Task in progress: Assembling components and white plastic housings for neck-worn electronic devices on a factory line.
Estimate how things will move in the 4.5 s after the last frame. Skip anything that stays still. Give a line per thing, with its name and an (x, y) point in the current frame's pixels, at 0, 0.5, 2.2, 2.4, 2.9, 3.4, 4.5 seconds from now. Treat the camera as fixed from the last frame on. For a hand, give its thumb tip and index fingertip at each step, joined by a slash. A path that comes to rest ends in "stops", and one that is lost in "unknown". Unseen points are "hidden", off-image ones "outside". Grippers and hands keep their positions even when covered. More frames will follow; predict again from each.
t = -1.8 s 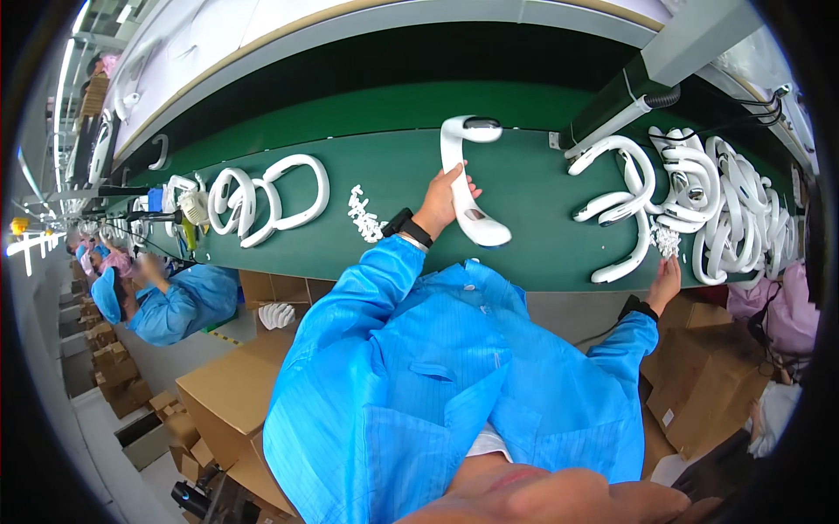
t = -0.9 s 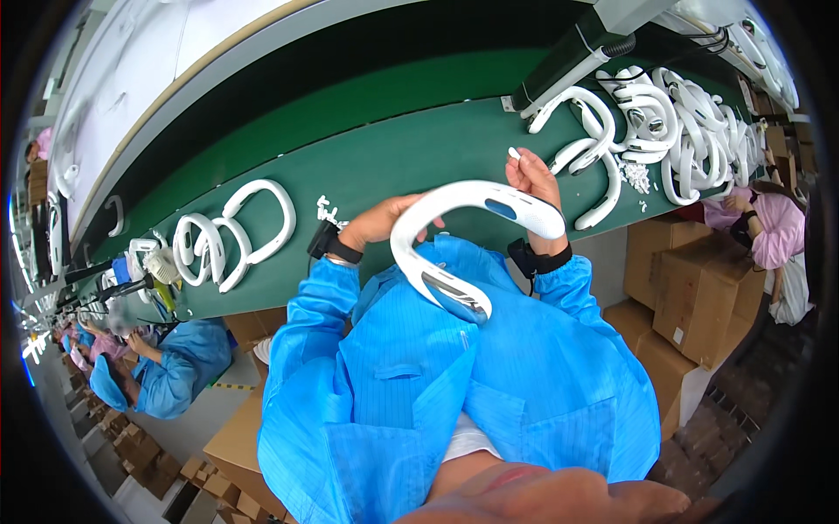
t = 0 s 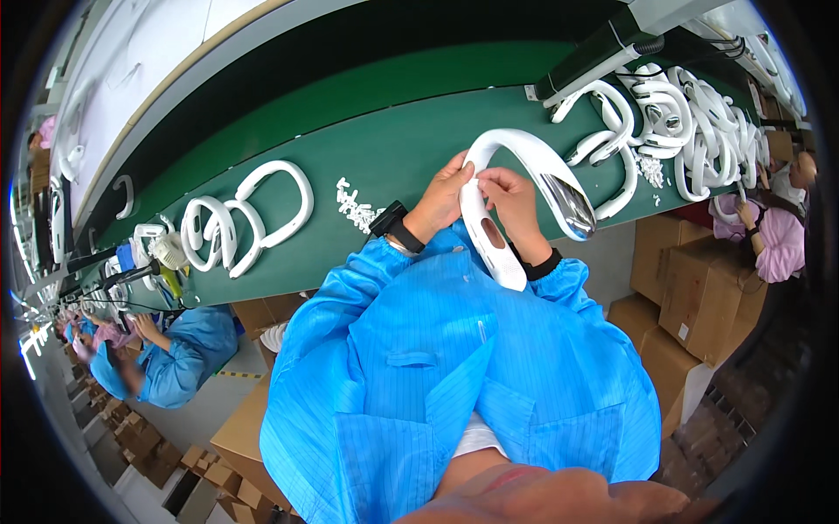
white U-shaped neck device: (505, 139) (516, 140) (463, 164) (499, 177) (498, 133) (520, 123) (584, 102)
small white plastic cap: hidden hidden (514, 130) (546, 124) (524, 171) (541, 169) (616, 195)
left hand: (471, 168)/(486, 154) (493, 181)/(497, 156) (432, 160)/(448, 144) (482, 189)/(490, 181) (507, 166)/(512, 159) (519, 167)/(522, 162) (503, 181)/(502, 170)
right hand: (484, 185)/(480, 182) (500, 189)/(498, 186) (532, 145)/(516, 136) (562, 135)/(553, 128) (532, 173)/(528, 170) (551, 173)/(545, 167) (620, 201)/(620, 194)

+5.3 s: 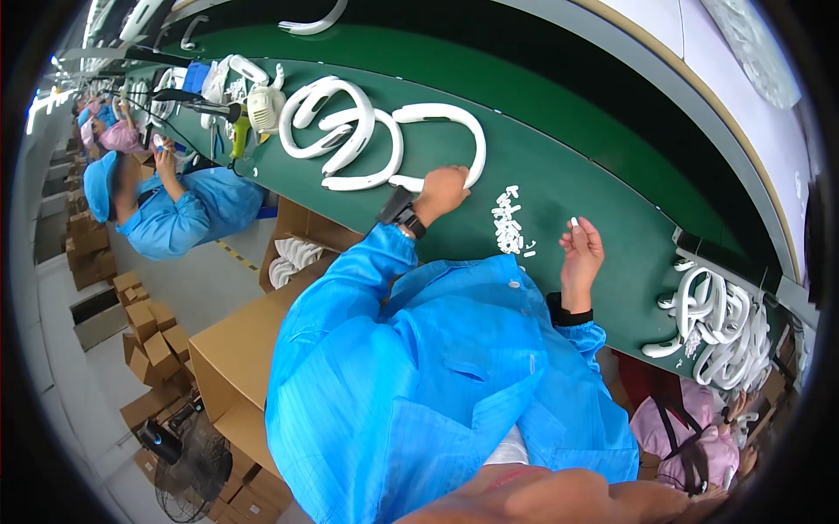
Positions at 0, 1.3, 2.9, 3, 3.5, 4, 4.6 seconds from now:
white U-shaped neck device: (476, 136) (654, 219) (668, 312) (671, 312) (674, 306) (672, 292) (688, 281)
left hand: (469, 195)/(463, 177) (601, 237)/(614, 236) (657, 308)/(668, 294) (660, 309)/(671, 297) (662, 302)/(671, 289) (657, 299)/(662, 291) (651, 306)/(660, 290)
right hand: (583, 231)/(583, 222) (618, 252)/(618, 247) (655, 309)/(663, 293) (657, 312)/(667, 295) (660, 311)/(666, 297) (650, 308)/(652, 299) (652, 314)/(659, 309)

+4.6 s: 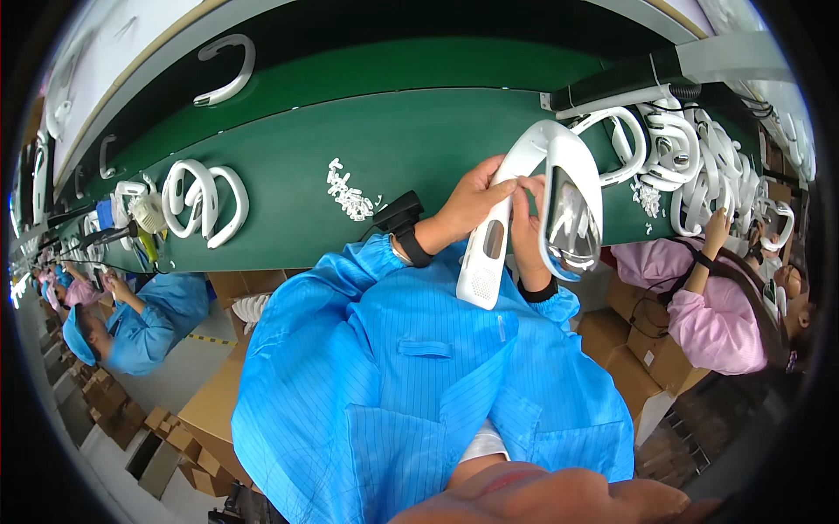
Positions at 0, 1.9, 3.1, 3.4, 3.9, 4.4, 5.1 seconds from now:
white U-shaped neck device: (548, 135) (535, 162) (529, 150) (510, 144) (436, 107) (290, 137) (282, 155)
white U-shaped neck device: (249, 55) (249, 55) (249, 55) (249, 55) (249, 55) (249, 55) (408, 12)
left hand: (515, 187)/(521, 164) (495, 185)/(497, 154) (489, 183)/(489, 142) (481, 202)/(475, 146) (408, 149)/(422, 146) (302, 159)/(311, 157) (290, 185)/(294, 172)
right hand: (520, 195)/(524, 185) (507, 191)/(512, 170) (492, 186)/(511, 164) (465, 185)/(481, 170) (428, 176)/(425, 167) outside (418, 55)/(410, 42)

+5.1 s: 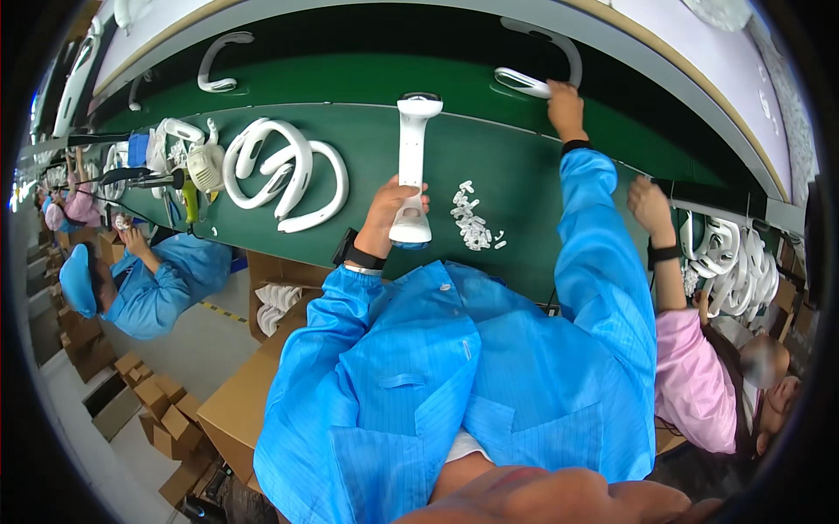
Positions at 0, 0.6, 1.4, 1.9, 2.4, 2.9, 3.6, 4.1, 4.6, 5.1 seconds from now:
white U-shaped neck device: (412, 157) (441, 159) (462, 162) (445, 170) (476, 182) (493, 222) (536, 202) (593, 204) (605, 214) (617, 222)
white U-shaped neck device: (574, 63) (611, 201) hidden hidden hidden hidden hidden hidden hidden hidden
small white plastic cap: hidden hidden hidden (496, 193) (522, 193) (586, 209) (586, 229) hidden hidden hidden
left hand: (416, 193)/(418, 179) (437, 186)/(443, 168) (446, 172)/(455, 172) (437, 149)/(450, 154) (475, 198)/(478, 186) (485, 209)/(507, 213) (521, 214)/(524, 212) (545, 246)/(553, 214) (552, 244)/(565, 223) (562, 236)/(570, 222)
right hand: (555, 100)/(550, 84) (579, 259)/(581, 243) (472, 197)/(469, 194) (499, 196)/(493, 193) (523, 202)/(516, 197) (589, 222)/(582, 212) (598, 237)/(591, 227) (559, 249)/(557, 238) (561, 249)/(568, 239) (573, 245)/(577, 230)

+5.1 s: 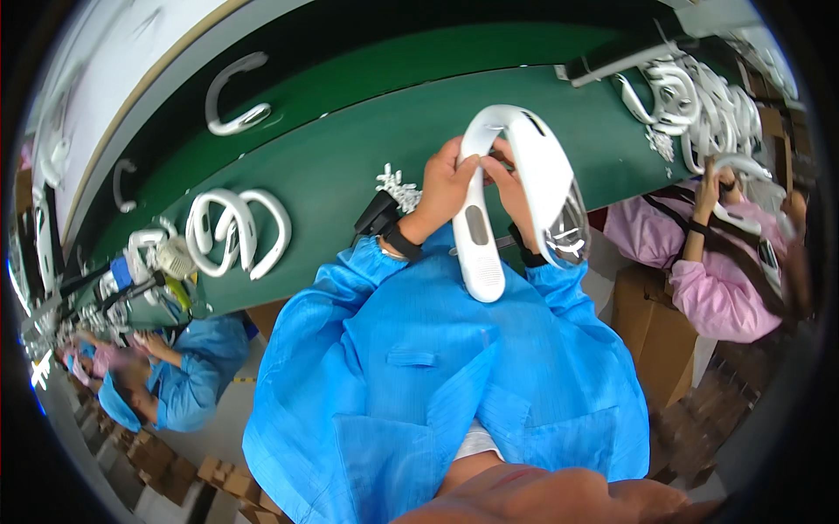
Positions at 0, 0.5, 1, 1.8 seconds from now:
white U-shaped neck device: (502, 118) (591, 120) (635, 124) (615, 119)
white U-shaped neck device: (212, 94) (212, 94) (212, 94) (257, 66)
left hand: (475, 162)/(479, 146) (557, 146)/(545, 127) (319, 122)/(303, 112) (263, 101)/(264, 97)
right hand: (490, 165)/(490, 150) (553, 166)/(560, 146) (623, 158)/(637, 166) (426, 207)/(426, 192)

